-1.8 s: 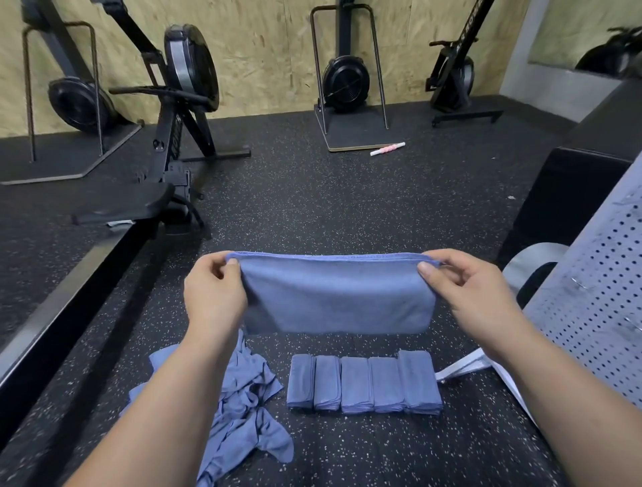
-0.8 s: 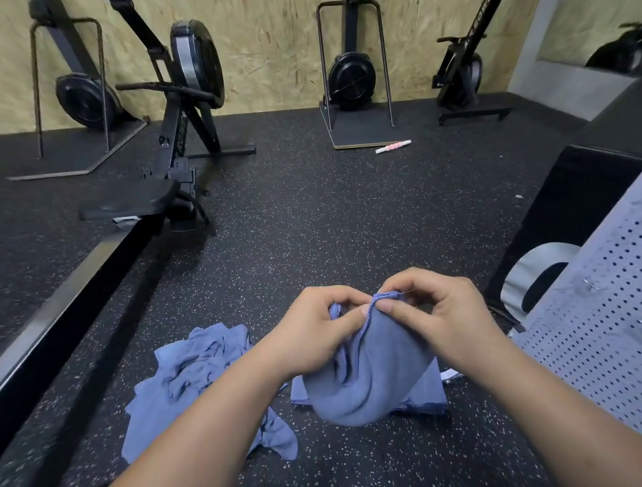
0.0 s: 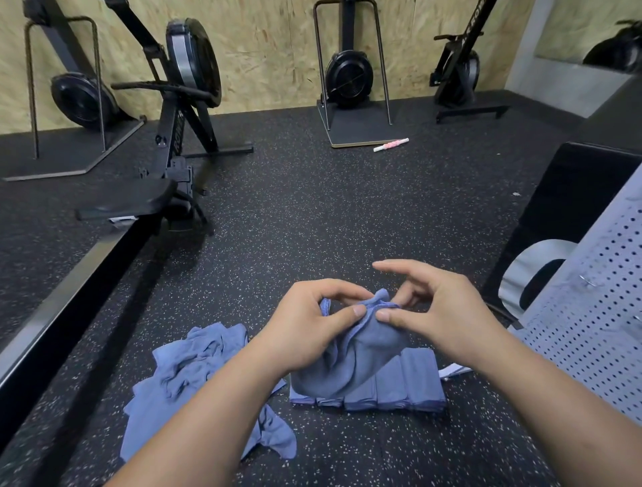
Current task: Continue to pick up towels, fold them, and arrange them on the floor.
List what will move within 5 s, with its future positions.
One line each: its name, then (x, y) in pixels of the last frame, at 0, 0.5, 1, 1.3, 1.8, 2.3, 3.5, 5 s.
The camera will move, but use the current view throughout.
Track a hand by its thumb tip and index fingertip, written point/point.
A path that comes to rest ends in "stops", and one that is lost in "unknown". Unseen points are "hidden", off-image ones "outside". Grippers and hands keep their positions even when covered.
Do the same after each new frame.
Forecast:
blue towel: (351, 348) (357, 305) (379, 312) (362, 295) (374, 285) (369, 306) (372, 295) (367, 312)
left hand: (359, 308)/(366, 296) (250, 241)/(266, 261) (299, 311)/(298, 297) (270, 279)/(271, 277) (273, 250)/(269, 257) (278, 278)/(258, 252) (280, 273)/(280, 269) (360, 322)/(351, 310)
right hand: (379, 317)/(374, 277) (428, 274)/(440, 266) (461, 266)/(470, 269) (454, 287)/(459, 282) (482, 247)/(483, 249) (441, 284)/(447, 250) (452, 266)/(449, 260) (380, 314)/(380, 298)

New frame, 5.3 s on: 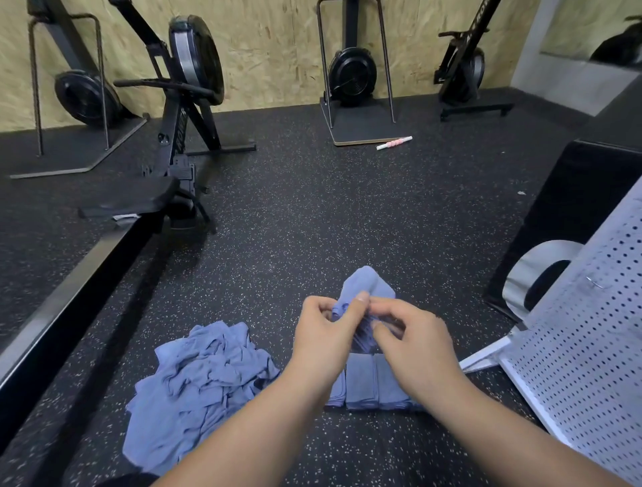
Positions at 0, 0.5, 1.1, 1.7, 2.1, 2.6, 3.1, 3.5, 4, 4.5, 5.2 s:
blue towel: (364, 296) (384, 306) (367, 329) (380, 346) (386, 416) (388, 390) (393, 368) (391, 372) stops
left hand: (367, 294)/(345, 308) (358, 312)/(360, 293) (360, 293)/(349, 316) (372, 342)/(368, 307) (384, 417)/(379, 391) (381, 404)/(384, 373) (387, 387)/(389, 358) (385, 389)/(388, 361) (365, 401)/(356, 380) (278, 432)/(270, 406) (227, 393)/(234, 368)
right hand: (379, 325)/(360, 311) (406, 287)/(406, 287) (377, 305)/(370, 293) (385, 348)/(388, 315) (392, 428)/(388, 394) (398, 405)/(397, 377) (402, 384)/(403, 361) (398, 392)/(399, 364) (389, 393)/(393, 364) (329, 410)/(332, 378) (304, 414)/(305, 383)

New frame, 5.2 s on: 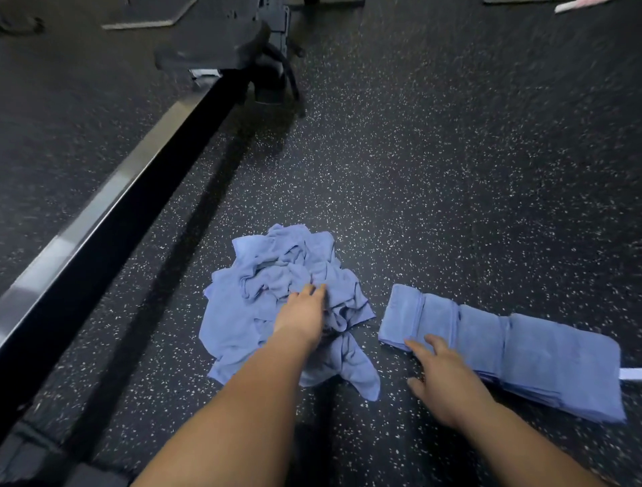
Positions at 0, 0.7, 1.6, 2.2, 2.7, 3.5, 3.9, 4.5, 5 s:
blue towel: (301, 281) (305, 337) outside outside outside outside outside outside outside
left hand: (310, 315)/(319, 287) (298, 276)/(296, 280) unknown
right hand: (406, 373)/(409, 334) (358, 358)/(358, 319) unknown

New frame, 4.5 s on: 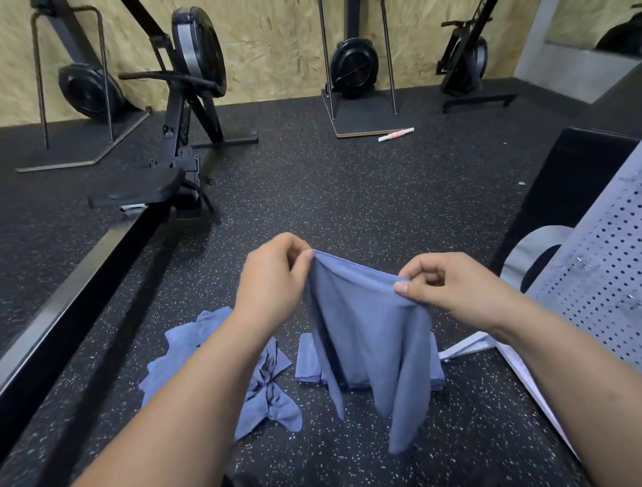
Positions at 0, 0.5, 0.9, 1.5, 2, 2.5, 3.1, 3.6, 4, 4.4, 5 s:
blue towel: (373, 331) (380, 324) (360, 333) (378, 321) (357, 344) (373, 337) (348, 321) (346, 305) (349, 297) (370, 288) (364, 302)
left hand: (307, 251)/(305, 258) (368, 291)/(375, 283) (303, 255)/(306, 262) (342, 280)/(341, 258) (370, 276)/(362, 262) (367, 287)/(366, 271) (332, 262)/(339, 248) (278, 236)/(276, 226) (269, 240)/(269, 234) (273, 249)/(275, 244) (259, 245)/(260, 245)
right hand: (396, 288)/(402, 290) (376, 290)/(379, 289) (407, 278)/(412, 281) (399, 261)/(393, 265) (380, 281)/(368, 281) (376, 292)/(367, 280) (381, 320)/(383, 313) (420, 306)/(413, 304) (433, 274)/(441, 279) (452, 244)/(453, 227) (444, 242)/(447, 243)

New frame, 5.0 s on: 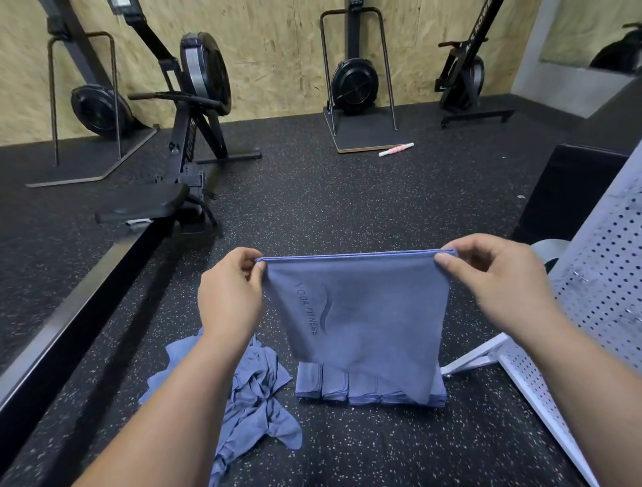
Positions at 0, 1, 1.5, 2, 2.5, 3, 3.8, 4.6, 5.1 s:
blue towel: (361, 316) (363, 313) (369, 348) (367, 321) (360, 329) (360, 318) (361, 318) (344, 303) (339, 297)
left hand: (258, 260)/(260, 261) (336, 277)/(337, 279) (361, 289)/(360, 285) (352, 286)/(364, 274) (322, 270)/(321, 271) (320, 281)/(318, 277) (329, 276)/(326, 256) (290, 247)/(293, 241) (246, 255)/(252, 252)
right hand: (438, 258)/(441, 259) (392, 276)/(392, 272) (371, 284)/(372, 282) (381, 281)/(381, 274) (404, 281)/(400, 278) (401, 283)/(402, 282) (388, 278)/(389, 278) (392, 342)/(394, 330) (409, 284)/(408, 277)

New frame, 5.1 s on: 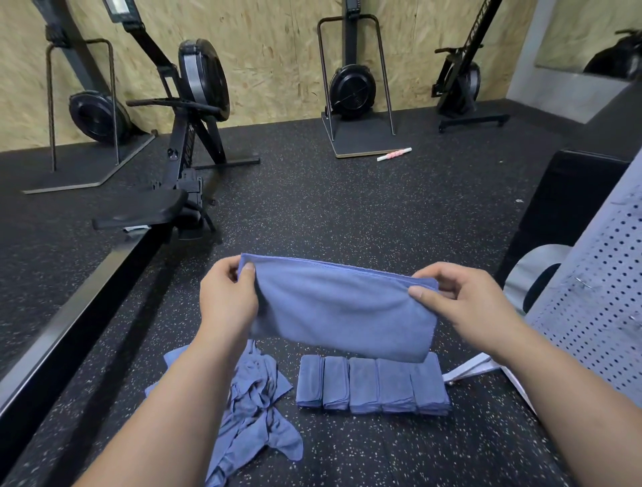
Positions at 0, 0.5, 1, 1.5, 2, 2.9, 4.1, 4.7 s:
blue towel: (341, 306) (374, 317) (373, 340) (359, 315) (368, 338) (350, 346) (379, 301) (374, 300)
left hand: (246, 264)/(251, 261) (348, 290)/(334, 254) (371, 318)/(357, 310) (352, 295)/(351, 281) (360, 313)/(366, 290) (351, 292)/(355, 298) (294, 297)/(296, 284) (275, 263)/(277, 275)
right hand: (412, 294)/(411, 286) (393, 291)/(395, 290) (390, 304)/(393, 297) (382, 302)/(384, 295) (384, 304)/(388, 298) (374, 324)/(375, 316) (468, 279)/(461, 265) (474, 261)/(470, 261)

